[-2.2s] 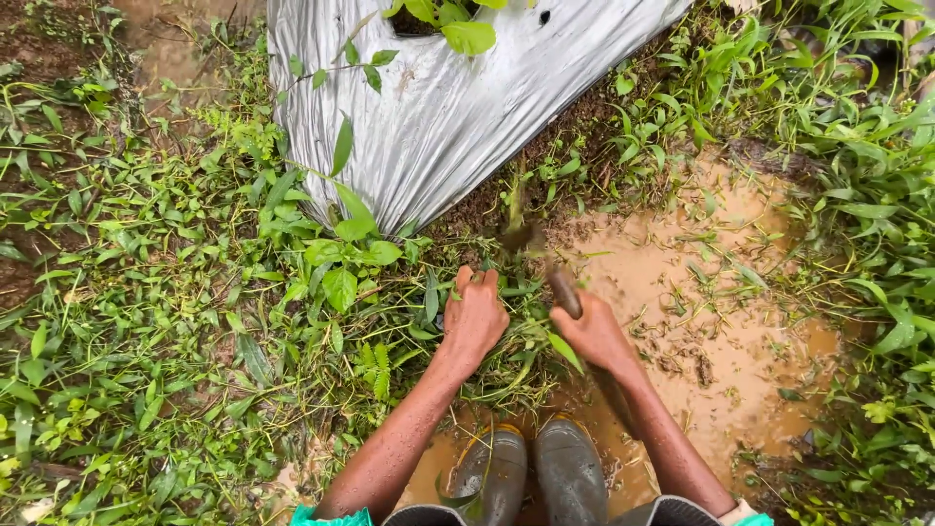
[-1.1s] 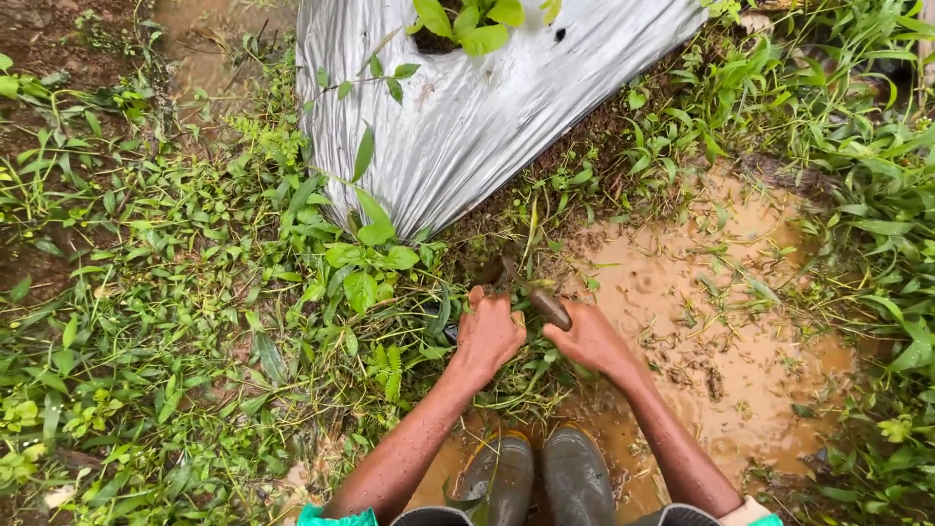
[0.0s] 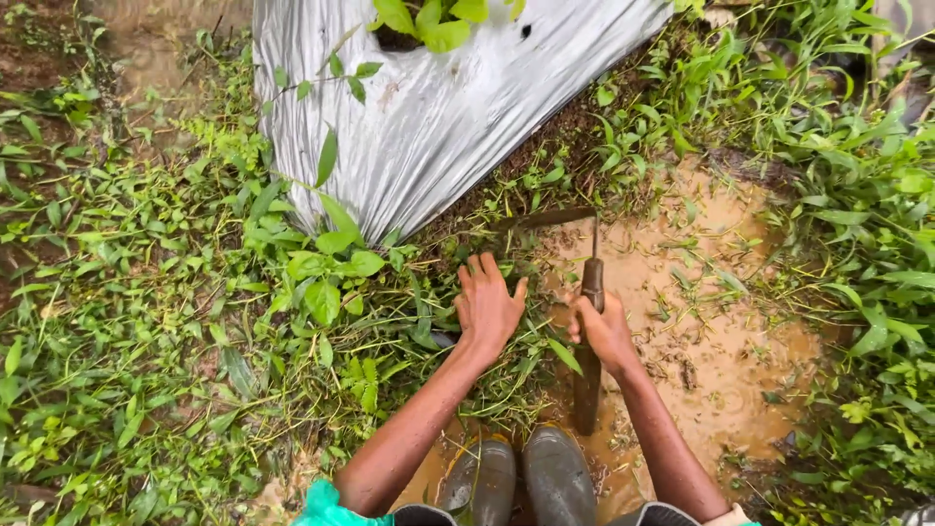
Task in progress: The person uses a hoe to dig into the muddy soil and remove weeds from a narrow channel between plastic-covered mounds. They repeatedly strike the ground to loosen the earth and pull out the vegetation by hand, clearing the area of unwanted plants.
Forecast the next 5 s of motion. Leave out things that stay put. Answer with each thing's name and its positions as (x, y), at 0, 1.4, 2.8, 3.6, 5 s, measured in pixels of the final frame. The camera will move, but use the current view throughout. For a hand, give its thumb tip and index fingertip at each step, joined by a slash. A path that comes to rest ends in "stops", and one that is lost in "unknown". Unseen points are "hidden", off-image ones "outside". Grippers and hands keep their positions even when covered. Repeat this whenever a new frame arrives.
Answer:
hand hoe with wooden handle: (592, 285) (577, 296) (623, 291) (643, 303) (636, 263)
left hand: (521, 283)/(487, 262) (518, 293)/(497, 272) (463, 295)/(458, 329) (469, 398)/(458, 335) (542, 228)/(529, 223)
right hand: (567, 299)/(569, 317) (565, 311)/(566, 323) (602, 303)/(601, 312) (624, 312)/(620, 315) (612, 276)/(613, 285)

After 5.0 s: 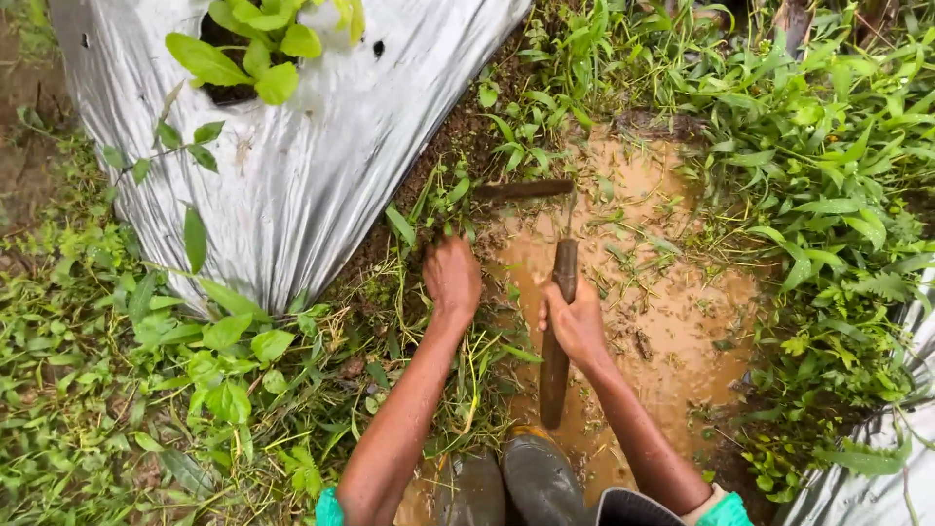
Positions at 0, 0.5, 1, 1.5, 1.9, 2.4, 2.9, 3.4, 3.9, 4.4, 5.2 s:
hand hoe with wooden handle: (564, 267) (568, 265) (553, 274) (555, 282) (557, 291) (564, 289) (570, 289) (579, 293) (562, 294) (528, 299) (513, 291)
weed sprig with long broad leaves: (406, 224) (406, 224) (406, 224) (406, 224) (418, 237) (307, 287) (287, 351) stops
loose pile of pulled weeds: (453, 373) (453, 373) (453, 373) (453, 373) (453, 373) (453, 373) (453, 373) (441, 369) (430, 371) stops
left hand: (469, 242)/(455, 238) (465, 265)/(467, 249) (471, 281)/(474, 259) (478, 296)/(479, 268) (440, 275)/(446, 262) (354, 309)/(372, 322) (404, 348)/(407, 331) (509, 387)/(499, 336) (456, 377)/(458, 376) (462, 374)/(464, 370) (462, 372)/(464, 368)
right hand: (544, 286)/(546, 295) (544, 287)/(548, 294) (540, 291)/(544, 298) (544, 300)/(544, 314) (539, 302)/(534, 312) (546, 300)/(548, 315) (551, 303)/(554, 311) (558, 305)/(563, 314) (545, 304)/(549, 315) (519, 320)/(519, 329) (511, 310)/(514, 301)

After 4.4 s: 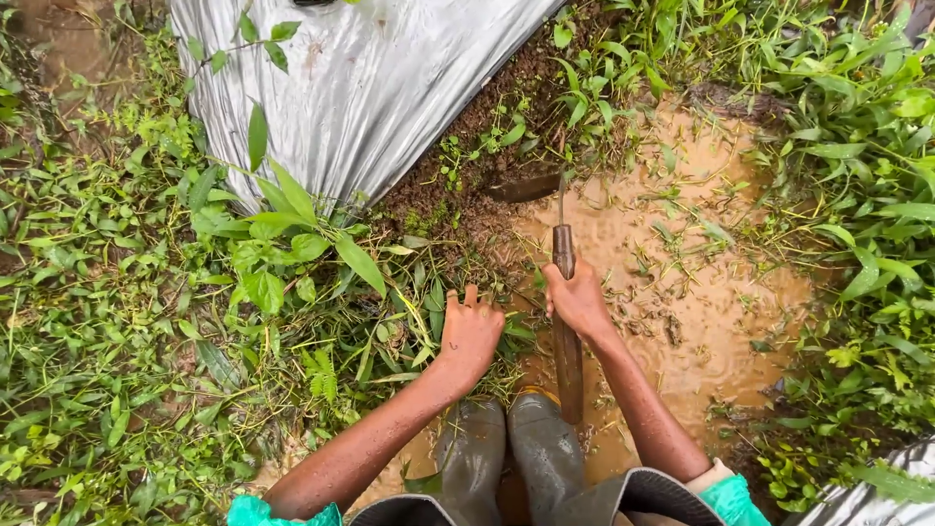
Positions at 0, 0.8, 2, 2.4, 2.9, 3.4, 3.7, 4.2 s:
hand hoe with wooden handle: (562, 253) (549, 244) (538, 265) (566, 286) (627, 266) (569, 264) (615, 258) (689, 300)
loose pile of pulled weeds: (453, 321) (455, 321) (456, 320) (457, 324) (449, 320) (450, 320) (450, 312) (444, 291)
left hand: (484, 320)/(485, 318) (483, 319)/(486, 317) (486, 320)/(488, 316) (486, 322)/(488, 320) (474, 310)/(478, 307) (474, 312)/(481, 308) (471, 307)/(476, 302) (491, 287)/(505, 238)
right hand: (550, 273)/(549, 282) (544, 262)/(548, 255) (533, 288)/(535, 283) (558, 310)/(561, 305) (612, 285)/(613, 292) (561, 285)/(563, 295) (597, 273)/(594, 285) (666, 310)/(666, 318)

